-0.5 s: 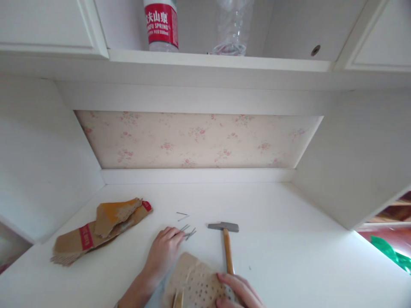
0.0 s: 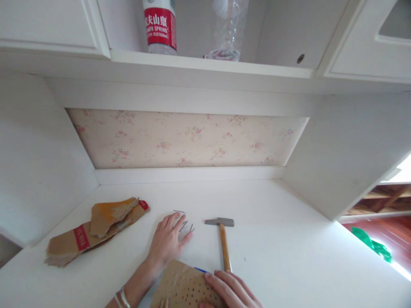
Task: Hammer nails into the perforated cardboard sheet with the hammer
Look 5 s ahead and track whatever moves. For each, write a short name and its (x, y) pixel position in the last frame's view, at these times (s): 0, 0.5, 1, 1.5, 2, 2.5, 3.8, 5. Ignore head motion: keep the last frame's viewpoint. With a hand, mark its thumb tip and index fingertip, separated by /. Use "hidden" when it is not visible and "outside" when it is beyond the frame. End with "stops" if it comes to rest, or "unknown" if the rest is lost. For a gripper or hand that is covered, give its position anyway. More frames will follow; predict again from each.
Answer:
perforated cardboard sheet: hidden hidden (192, 292) (196, 289) (183, 272) (187, 269) (187, 271) (192, 272)
blue plastic basket: (201, 271) (203, 268) (204, 266) (203, 260) (194, 241) stops
steel nail: hidden hidden hidden hidden hidden hidden (147, 230) (132, 244)
left hand: (189, 232)/(186, 218) (184, 227)/(185, 214) (180, 223)/(186, 221) (173, 223)/(177, 219) (153, 235)/(149, 250) (171, 231)/(168, 234) (141, 232)/(144, 240) (122, 240)/(122, 236)

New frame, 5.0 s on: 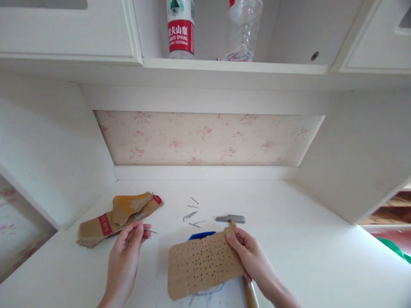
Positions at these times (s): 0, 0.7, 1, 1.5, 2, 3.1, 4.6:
perforated cardboard sheet: (205, 263) (217, 261) (217, 261) (217, 261) (215, 261) (212, 257) (214, 257)
wooden-handled hammer: (235, 230) (235, 230) (235, 230) (235, 230) (235, 230) (262, 241) (248, 216)
steel nail: (152, 232) hidden hidden hidden hidden hidden (212, 239)
left hand: (143, 227)/(142, 224) (212, 240)/(218, 240) (212, 245)/(219, 244) (210, 246)/(221, 244) (207, 242)/(216, 242) (210, 241)/(212, 232) (210, 239)/(217, 242)

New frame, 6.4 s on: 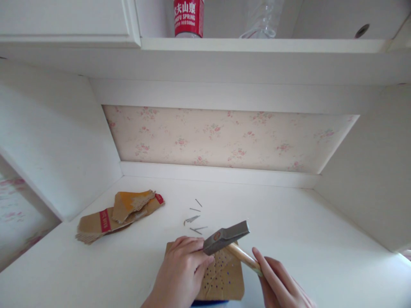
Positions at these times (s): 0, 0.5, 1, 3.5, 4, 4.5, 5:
wooden-handled hammer: hidden hidden (246, 255) hidden hidden hidden (256, 246)
steel nail: hidden (212, 254) (212, 254) hidden hidden (210, 264) (210, 264)
left hand: (208, 256)/(214, 264) (210, 255)/(212, 267) (209, 254)/(211, 266) (216, 270)/(211, 242) (215, 270)/(209, 241) (198, 227)/(188, 237) (189, 212)/(184, 212)

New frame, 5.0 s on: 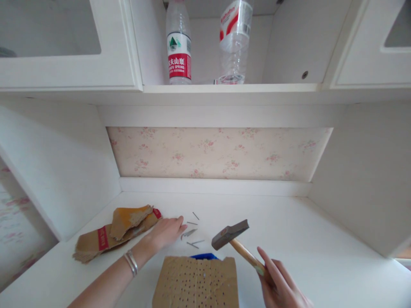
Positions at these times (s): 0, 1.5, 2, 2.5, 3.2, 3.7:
perforated cardboard sheet: (196, 283) (196, 283) (196, 283) (207, 284) (207, 287) (207, 288)
wooden-handled hammer: (249, 256) (257, 265) (253, 265) (253, 265) (249, 264) (244, 266)
steel nail: (192, 223) (187, 254) hidden hidden (199, 272) (203, 275)
left hand: (185, 226)/(181, 227) (180, 250)/(184, 250) (198, 264)/(204, 259) (201, 270)/(207, 264) (199, 276)/(204, 263) (199, 277)/(204, 265)
right hand: (266, 271)/(259, 248) (270, 271)/(261, 250) (270, 272)/(260, 251) (269, 272)/(259, 252) (261, 274)/(252, 255) (258, 281)/(250, 260)

